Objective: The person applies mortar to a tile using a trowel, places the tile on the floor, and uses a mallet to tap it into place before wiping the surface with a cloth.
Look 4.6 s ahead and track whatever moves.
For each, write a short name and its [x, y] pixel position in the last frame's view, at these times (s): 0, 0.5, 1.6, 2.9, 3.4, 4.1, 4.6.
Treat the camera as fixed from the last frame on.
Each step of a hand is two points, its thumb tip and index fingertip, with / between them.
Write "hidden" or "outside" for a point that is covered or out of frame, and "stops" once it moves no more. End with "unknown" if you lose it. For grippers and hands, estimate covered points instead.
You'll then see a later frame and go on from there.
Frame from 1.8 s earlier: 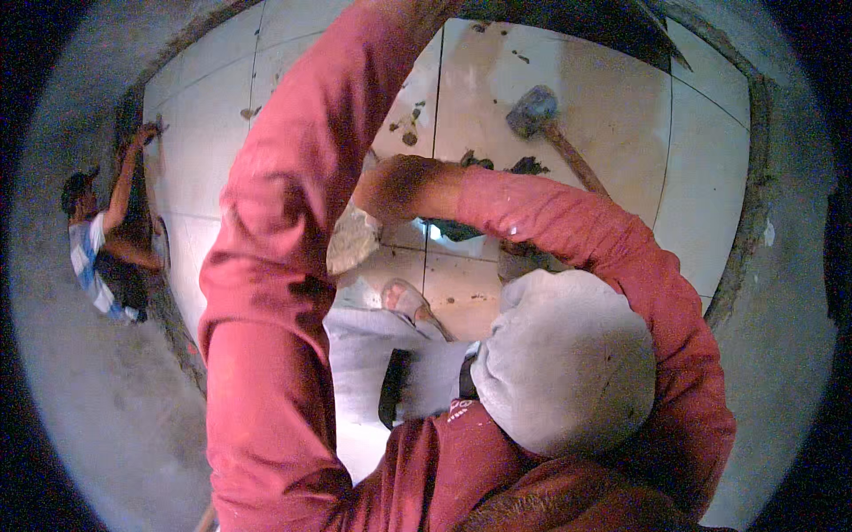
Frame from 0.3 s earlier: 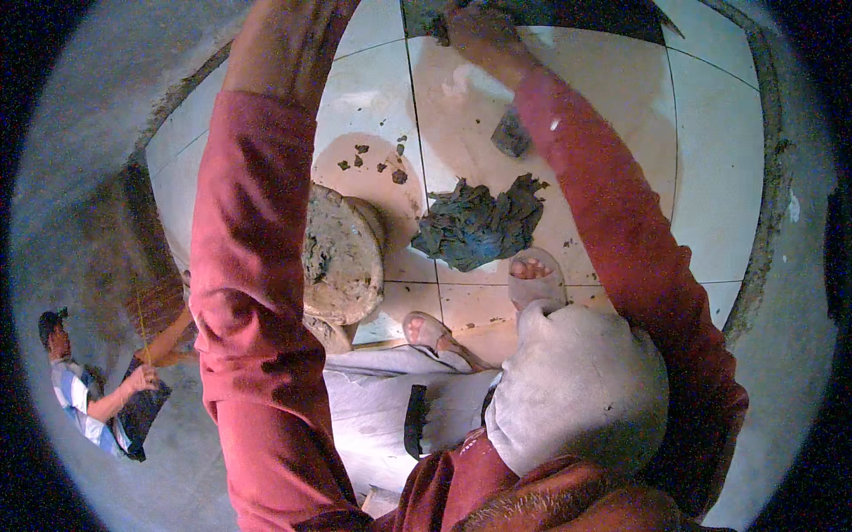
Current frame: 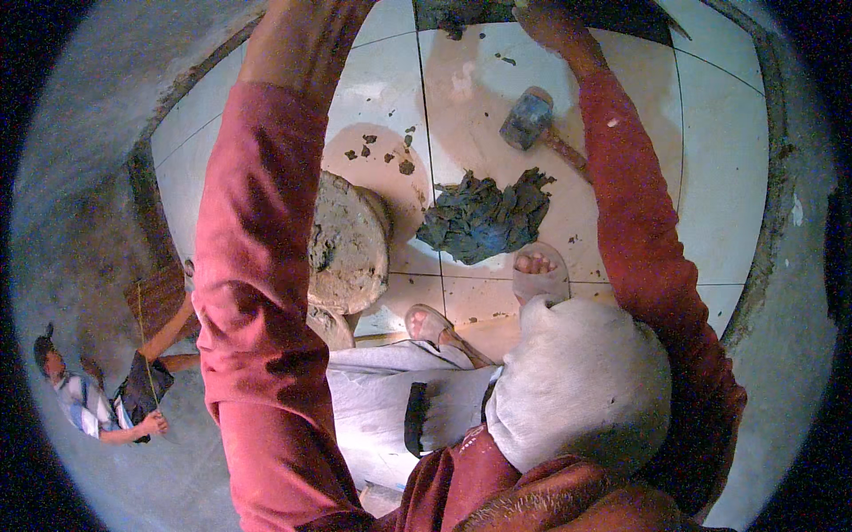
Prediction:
steel trowel with wooden handle: hidden [482, 20] [501, 28] [522, 12] [498, 13] [501, 12] hidden
white floor tile: [606, 13] [605, 18] [644, 16] [589, 15] [646, 23] [630, 22] [605, 16]
right hand: [524, 7]/outside outside/[489, 25] [537, 36]/[568, 38] [605, 44]/[598, 21] [553, 30]/[553, 11] [480, 6]/outside [483, 15]/[485, 3]

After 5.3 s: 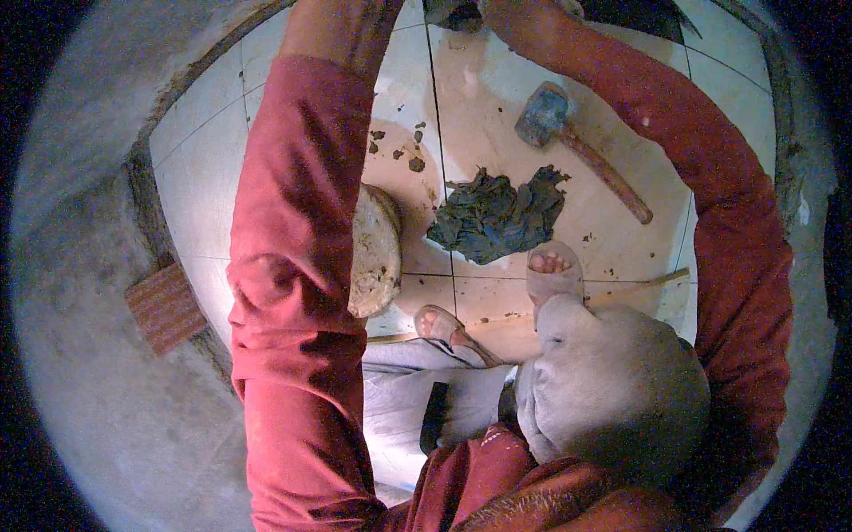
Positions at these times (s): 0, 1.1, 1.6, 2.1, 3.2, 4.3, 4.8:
steel trowel with wooden handle: hidden [577, 59] [548, 127] [452, 155] [355, 243] stops
white floor tile: [619, 13] outside outside outside [559, 3] [550, 1] [550, 1]
left hand: outside outside [424, 17]/[415, 11] outside [441, 46]/[432, 44] [489, 8]/outside [516, 7]/outside
right hand: [523, 32]/[527, 24] [631, 120]/[629, 97] [598, 187]/[593, 173] [540, 220]/[526, 167] [589, 41]/[586, 20] outside outside

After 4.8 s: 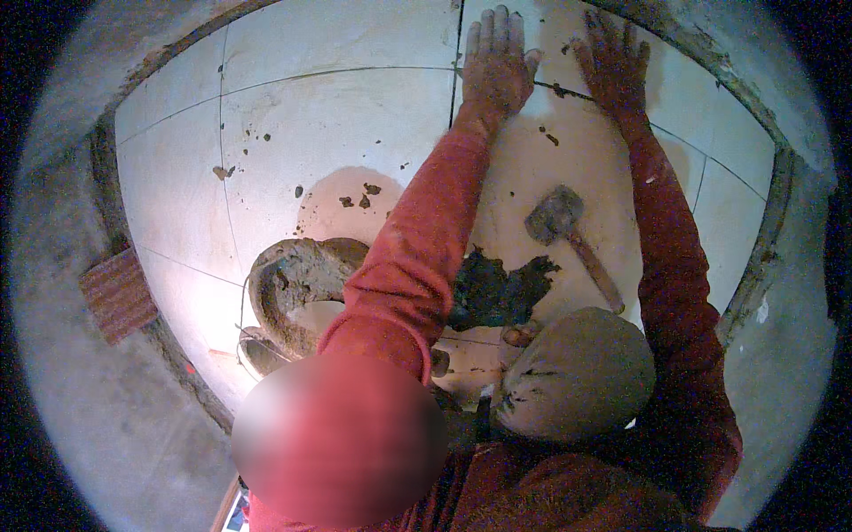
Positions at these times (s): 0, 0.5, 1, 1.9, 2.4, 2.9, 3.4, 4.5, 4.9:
rubber mallet with wooden handle: [570, 233] [570, 233] [570, 233] [577, 223] [591, 14] [626, 60] [667, 91] [687, 164] [709, 145]
left hand: [542, 54]/[522, 16] [530, 48]/[511, 8] [544, 63]/[533, 25] [549, 70]/[545, 38] [551, 67]/[536, 35] [545, 70]/[531, 34] [585, 103]/[561, 59] [568, 99]/[557, 58] [577, 110]/[574, 73]
right hand: [577, 47]/[594, 13] [571, 33]/[586, 1] [558, 38]/[577, 12] [599, 276]/[618, 266] [601, 89]/[611, 71] [620, 137]/[630, 131] [644, 157]/[662, 148] [665, 220]/[678, 211] [682, 187]/[692, 191]

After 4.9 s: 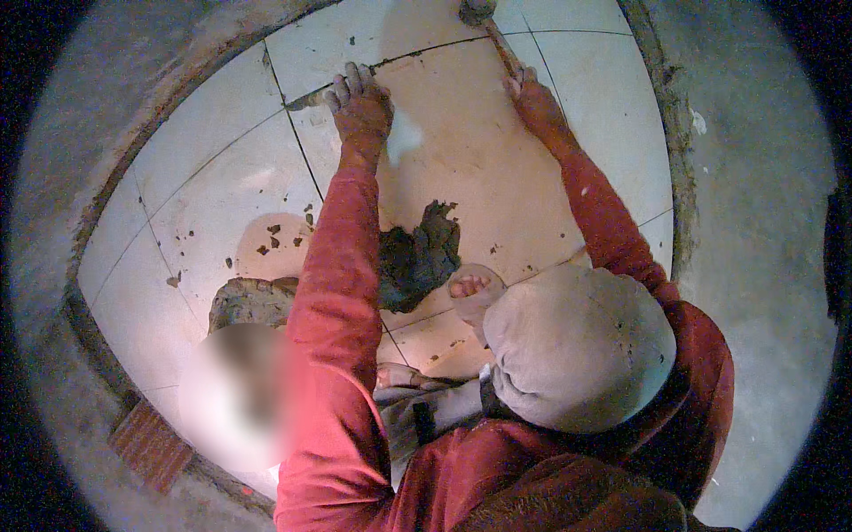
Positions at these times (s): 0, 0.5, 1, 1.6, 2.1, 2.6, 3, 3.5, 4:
rubber mallet with wooden handle: [490, 28] [443, 24] [359, 23] [342, 36] [338, 38] [443, 6] [450, 10] [445, 5] [490, 19]
left hand: [383, 92]/[361, 68] [373, 95]/[349, 72] [383, 91]/[361, 67] [376, 85]/[352, 65] [364, 89]/[343, 71] [357, 79]/[344, 52] [346, 74]/[338, 53] [348, 78]/[332, 58] [361, 88]/[330, 67]
right hand: [506, 78]/[522, 76] [446, 61]/[460, 48] [387, 58]/[393, 44] [352, 63]/[370, 49] [357, 72]/[356, 52] [445, 58]/[460, 51] [455, 68]/[461, 53] [461, 47]/[474, 55] [504, 81]/[517, 71]

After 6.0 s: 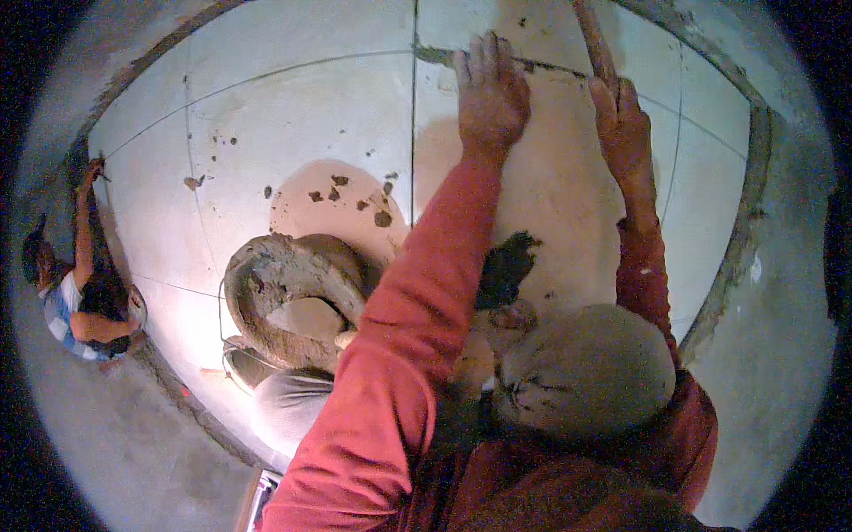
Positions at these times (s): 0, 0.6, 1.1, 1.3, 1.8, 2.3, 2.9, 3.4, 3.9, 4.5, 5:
rubber mallet with wooden handle: [588, 27] [585, 40] [754, 116] [778, 142] [759, 131] [662, 6] outside [651, 23] [746, 105] [622, 245] [629, 237]
left hand: [522, 76]/[502, 43] [508, 80]/[496, 48] [502, 81]/[487, 46] [512, 81]/[498, 47] [513, 80]/[500, 47] [516, 78]/[500, 44] [518, 80]/[497, 45] [519, 78]/[500, 44] [514, 78]/[500, 45] [521, 86]/[518, 57] [495, 78]/[484, 43]
right hand: [596, 99]/[603, 86] [574, 123]/[590, 120] [717, 106]/[719, 102] [722, 77]/[730, 72] [703, 57]/[709, 59] outside outside outside/[563, 5] [703, 70]/[698, 65] [620, 267]/[627, 254] [565, 269]/[567, 248]

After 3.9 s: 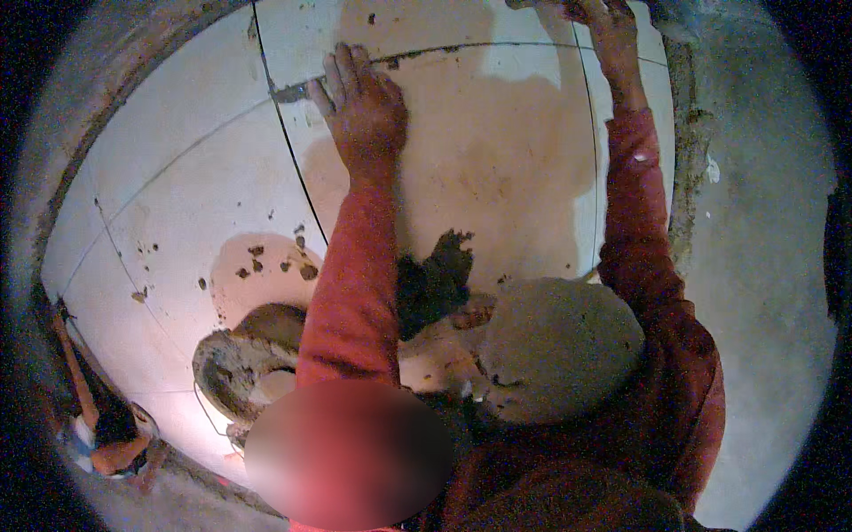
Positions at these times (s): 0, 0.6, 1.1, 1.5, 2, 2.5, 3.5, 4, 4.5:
rubber mallet with wooden handle: [646, 11] [559, 196] [562, 189] stops
dark blue-green cloth: [433, 283] [433, 283] [433, 283] [464, 204] [436, 76] [301, 82] [361, 102] [164, 276] [164, 276]
left hand: [386, 75]/[361, 47] [396, 79]/[384, 51] [366, 83]/[343, 52] [441, 229]/[416, 179] [424, 238]/[396, 210] [432, 236]/[404, 208] [431, 235]/[401, 207] unknown
right hand: outside [566, 217]/[569, 201] [509, 242]/[503, 221] [469, 165]/[469, 144] [424, 26]/outside [271, 23]/outside [369, 86]/[418, 41] [157, 183]/[169, 164] [211, 95]/[208, 87]

